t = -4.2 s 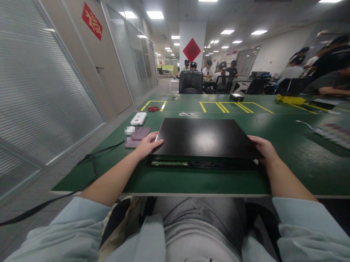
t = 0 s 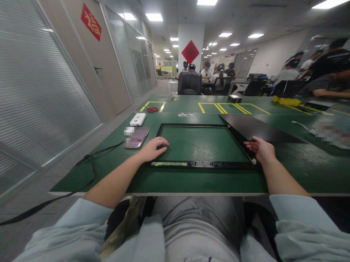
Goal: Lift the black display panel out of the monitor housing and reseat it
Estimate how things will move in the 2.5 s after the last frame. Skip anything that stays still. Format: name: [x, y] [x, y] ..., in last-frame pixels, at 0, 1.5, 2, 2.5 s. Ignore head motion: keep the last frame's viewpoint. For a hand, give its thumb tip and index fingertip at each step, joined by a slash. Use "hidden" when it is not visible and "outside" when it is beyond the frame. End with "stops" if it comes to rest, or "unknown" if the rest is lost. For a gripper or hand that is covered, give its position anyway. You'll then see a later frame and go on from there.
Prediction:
black display panel: [260, 128] [260, 129] [259, 128] [233, 125]
left hand: [167, 148]/[169, 147] [167, 149]/[169, 148] [166, 147]/[169, 143] [164, 139]/[162, 133]
right hand: [251, 139]/[252, 139] [254, 139]/[259, 140] [261, 140]/[267, 136] [263, 137]/[264, 131]

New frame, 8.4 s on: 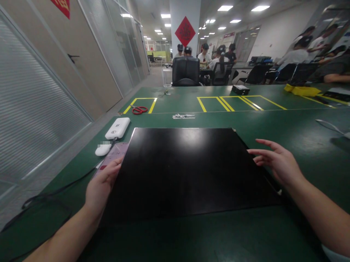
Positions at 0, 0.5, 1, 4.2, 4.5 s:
black display panel: [186, 169] [183, 166] [185, 164] [193, 160] [193, 161]
left hand: [125, 163]/[129, 155] [121, 166]/[123, 155] [130, 161]/[131, 151] [138, 163]/[148, 154] [140, 165]/[145, 153]
right hand: [254, 152]/[255, 141] [256, 152]/[255, 142] [253, 151]/[255, 142] [249, 156]/[245, 153] [248, 157]/[244, 155]

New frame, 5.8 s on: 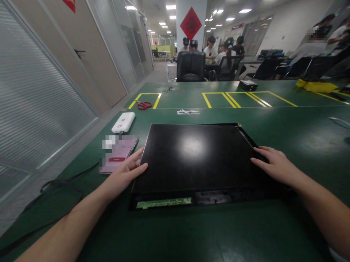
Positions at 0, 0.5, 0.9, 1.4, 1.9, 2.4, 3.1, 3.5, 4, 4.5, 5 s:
left hand: [150, 162]/[151, 145] [151, 163]/[151, 146] [153, 162]/[154, 149] [150, 159]/[151, 147] [154, 169]/[157, 152] [152, 163]/[154, 149] [154, 165]/[155, 152] [153, 166]/[151, 154] [151, 167]/[150, 154] [152, 169]/[152, 158] [152, 170]/[151, 158]

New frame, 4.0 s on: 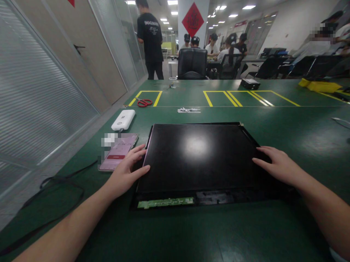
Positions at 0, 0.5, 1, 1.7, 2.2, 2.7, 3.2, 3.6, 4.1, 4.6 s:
left hand: [151, 165]/[151, 152] [152, 168]/[152, 156] [152, 168]/[151, 156] [150, 166]/[149, 149] [146, 163]/[149, 149] [147, 160]/[146, 145] [146, 160]/[143, 146] [150, 161]/[146, 147] [152, 158]/[152, 150] [147, 156]/[154, 146]

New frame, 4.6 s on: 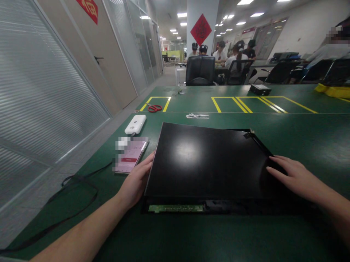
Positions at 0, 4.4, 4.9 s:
black display panel: [208, 160] [280, 138] [224, 164]
left hand: [159, 161]/[165, 151] [156, 161]/[159, 151] [158, 168]/[164, 153]
right hand: [267, 166]/[267, 159] [346, 155]/outside [297, 161]/[286, 151]

